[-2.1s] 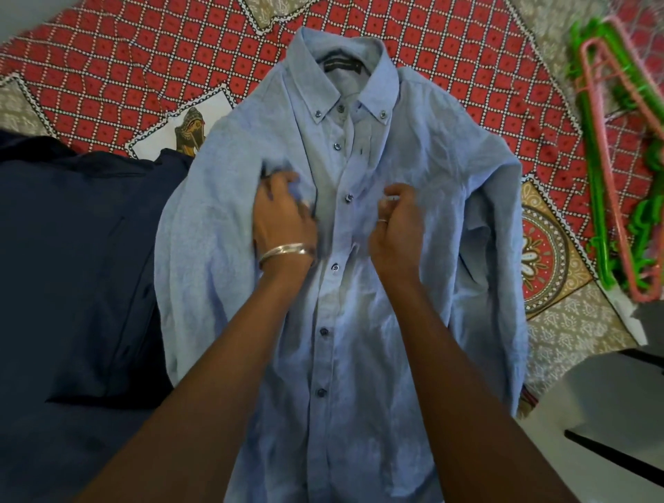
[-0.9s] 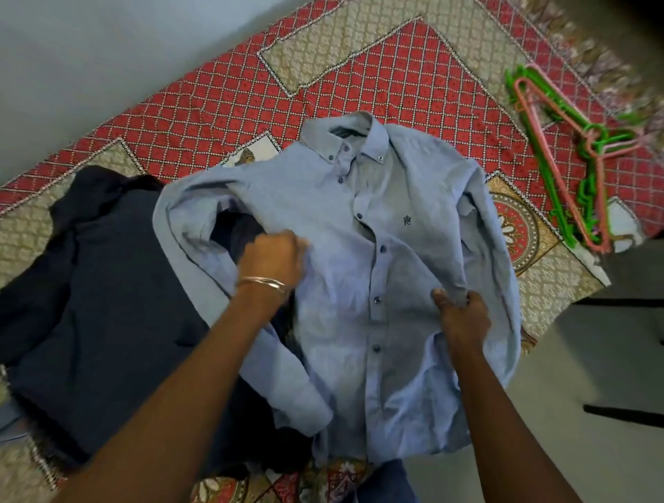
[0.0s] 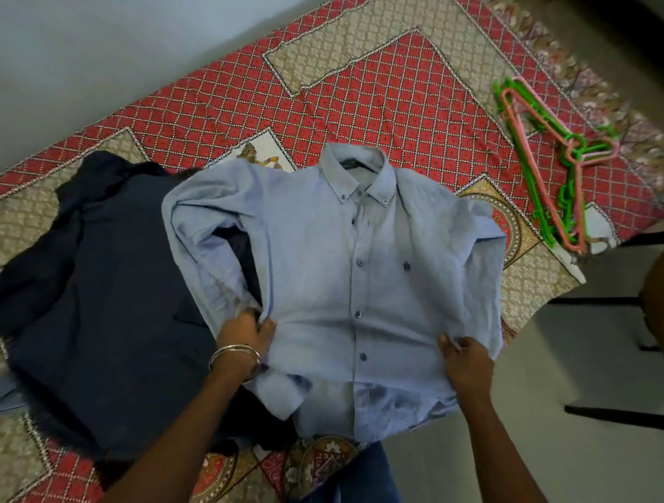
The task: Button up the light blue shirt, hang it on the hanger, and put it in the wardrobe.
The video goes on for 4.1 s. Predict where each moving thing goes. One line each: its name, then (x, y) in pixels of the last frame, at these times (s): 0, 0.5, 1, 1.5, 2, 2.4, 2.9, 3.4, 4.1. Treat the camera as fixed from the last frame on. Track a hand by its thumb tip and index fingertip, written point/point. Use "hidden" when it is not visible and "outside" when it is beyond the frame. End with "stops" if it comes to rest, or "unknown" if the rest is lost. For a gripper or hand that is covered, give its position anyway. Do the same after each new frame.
coral plastic hanger: (558, 161) (558, 161) (558, 161) (566, 155) (570, 136) (443, 156) (406, 161) (408, 81) (363, 117)
left hand: (269, 315)/(257, 321) (330, 339)/(336, 322) (399, 227)/(409, 221) (468, 188)/(480, 185) (485, 169)/(493, 173) (401, 172)/(405, 169) (354, 160)/(348, 159) (315, 170)/(314, 172) (301, 152)/(306, 135)
right hand: (442, 334)/(448, 348) (391, 335)/(392, 324) (501, 237)/(490, 246) (576, 204)/(583, 206) (583, 193)/(578, 187) (464, 213)/(464, 213) (424, 165)/(438, 155) (415, 106)/(424, 103) (389, 121)/(394, 110)

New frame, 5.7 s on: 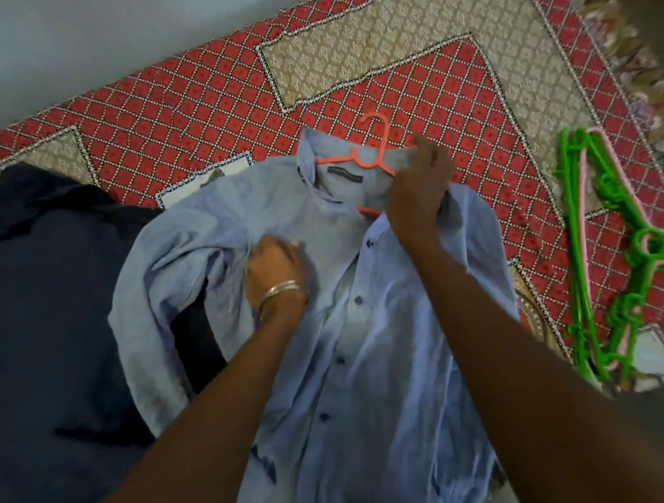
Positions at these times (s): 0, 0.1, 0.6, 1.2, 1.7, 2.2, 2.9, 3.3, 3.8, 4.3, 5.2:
light blue button-up shirt: (342, 353) (345, 355) (343, 357) (317, 367) (330, 401) (312, 380) (314, 382) (313, 379) stops
left hand: (292, 240)/(278, 247) (301, 292)/(274, 296) (283, 341)/(265, 343) (258, 395)/(232, 327) (265, 388)/(255, 411) (301, 271)/(326, 265) (331, 269)/(333, 274) (333, 263)/(334, 269) (332, 263)/(330, 272) (343, 258)/(331, 278) (332, 224)/(336, 214)
right hand: (410, 190)/(418, 151) (414, 229)/(423, 202) (408, 358)/(420, 364) (396, 449)/(406, 430) (368, 357)/(391, 365) (328, 274)/(353, 265) (347, 274)/(340, 283) (345, 272)/(340, 278) (349, 274)/(339, 276) (338, 278)/(336, 275) (342, 241)/(349, 224)

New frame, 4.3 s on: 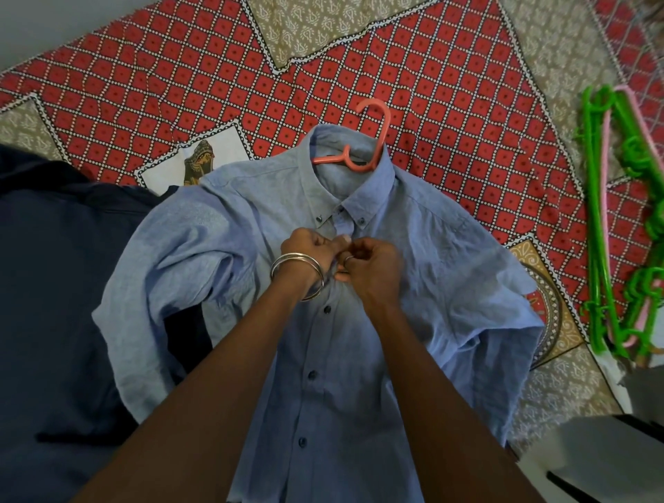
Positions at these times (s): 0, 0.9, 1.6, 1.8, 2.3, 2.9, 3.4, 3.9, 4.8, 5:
light blue button-up shirt: (316, 363) (315, 360) (317, 354) (318, 355) (314, 356) (318, 354) (317, 357) (316, 354) (318, 352) (324, 343)
coral plastic hanger: (353, 164) (353, 164) (353, 164) (353, 164) (353, 164) (353, 164) (353, 164) (353, 164) (352, 158) (380, 128)
left hand: (346, 235)/(334, 256) (333, 197)/(337, 186) (340, 195)/(334, 196) (343, 189)/(332, 207) (342, 193)/(339, 202) (342, 192)/(343, 197) (357, 212)/(345, 202) (351, 206)/(345, 195) (266, 212)/(236, 165) (251, 200)/(223, 159)
right hand: (341, 256)/(339, 252) (345, 215)/(351, 197) (359, 222)/(358, 214) (354, 215)/(358, 209) (353, 201)/(356, 195) (352, 204)/(354, 199) (353, 208)/(353, 195) (360, 195)/(355, 195) (377, 147)/(376, 136) (404, 119)/(402, 104)

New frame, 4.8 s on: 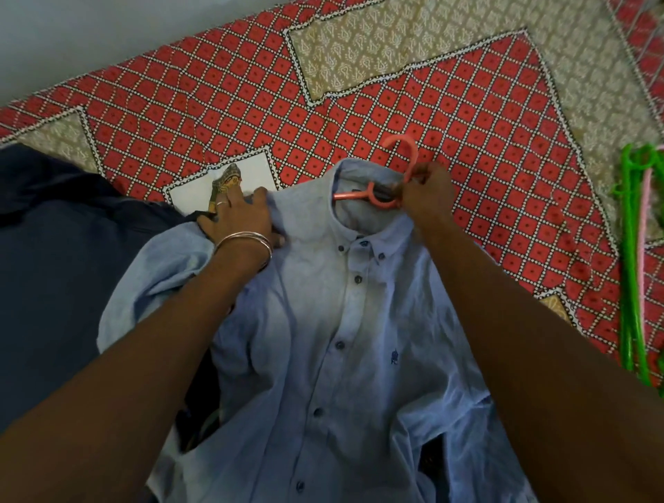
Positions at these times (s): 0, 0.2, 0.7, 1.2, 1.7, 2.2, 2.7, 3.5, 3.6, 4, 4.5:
light blue button-up shirt: (324, 394) (331, 386) (345, 365) (416, 432) hidden hidden hidden hidden hidden hidden hidden
coral plastic hanger: (379, 200) (411, 175) (430, 160) (573, 96) hidden hidden hidden hidden hidden hidden hidden
left hand: (285, 241)/(261, 193) (272, 228)/(248, 185) (298, 158)/(266, 116) (493, 61)/(437, 42) unknown
right hand: (403, 187)/(404, 177) (434, 163)/(433, 150) (455, 129)/(467, 132) outside unknown

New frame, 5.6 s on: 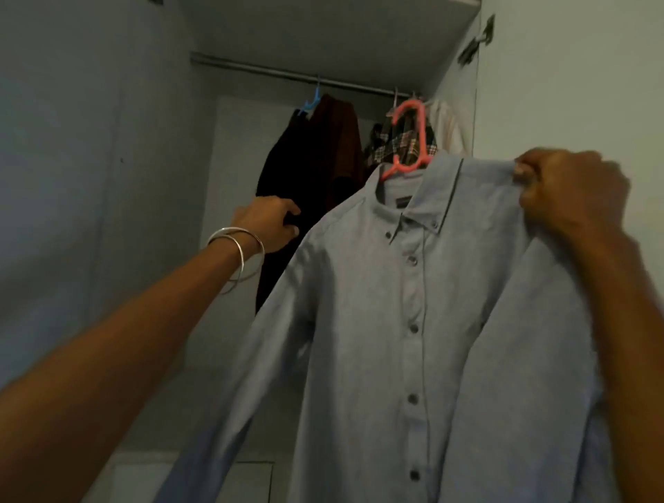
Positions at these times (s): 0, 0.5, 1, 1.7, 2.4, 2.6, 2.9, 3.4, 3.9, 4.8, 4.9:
light blue button-up shirt: (425, 384) (448, 332) (375, 282) (369, 244) (370, 213) (369, 212) (368, 217) (369, 245) hidden hidden hidden
coral plastic hanger: (407, 164) (418, 159) (368, 138) (378, 115) (376, 102) (381, 107) (376, 107) (383, 103) (383, 103) hidden hidden
maroon T-shirt on a blue hanger: (311, 176) (317, 239) (306, 195) (298, 203) (305, 195) (303, 190) (298, 193) (303, 217) (315, 215) stops
left hand: (296, 226)/(297, 206) (334, 218)/(346, 190) (348, 191)/(336, 159) (307, 146)/(289, 133) (327, 141)/(331, 131) (325, 134)/(325, 125) (326, 143)/(328, 133) (347, 214)/(361, 195) (335, 256)/(354, 230) outside/(176, 467) outside
right hand: (522, 170)/(518, 167) (487, 154)/(499, 145) (415, 138)/(424, 138) (407, 133)/(413, 125) (398, 117)/(400, 118) (393, 119)/(395, 118) (385, 120)/(393, 117) (381, 173)/(391, 164) (381, 232)/(396, 228) (251, 481)/(294, 414) outside

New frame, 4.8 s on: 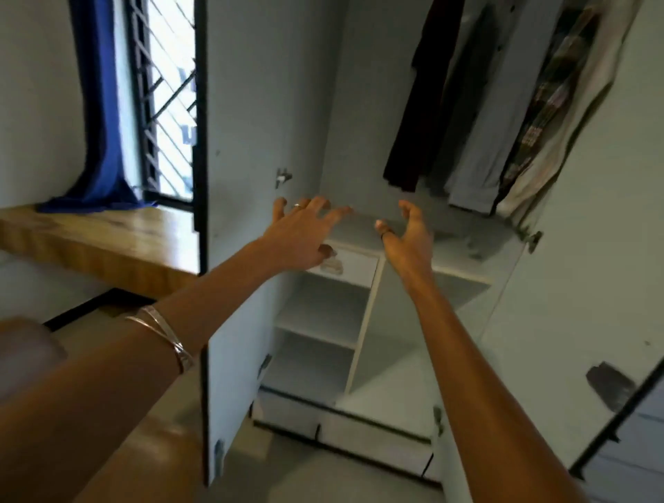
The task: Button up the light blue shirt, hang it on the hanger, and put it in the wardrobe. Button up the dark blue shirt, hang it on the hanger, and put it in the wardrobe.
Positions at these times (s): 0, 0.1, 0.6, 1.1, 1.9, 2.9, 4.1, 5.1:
left hand: (333, 248)/(352, 203) (296, 275)/(312, 224) outside unknown
right hand: (378, 221)/(399, 203) (348, 251)/(369, 231) outside unknown

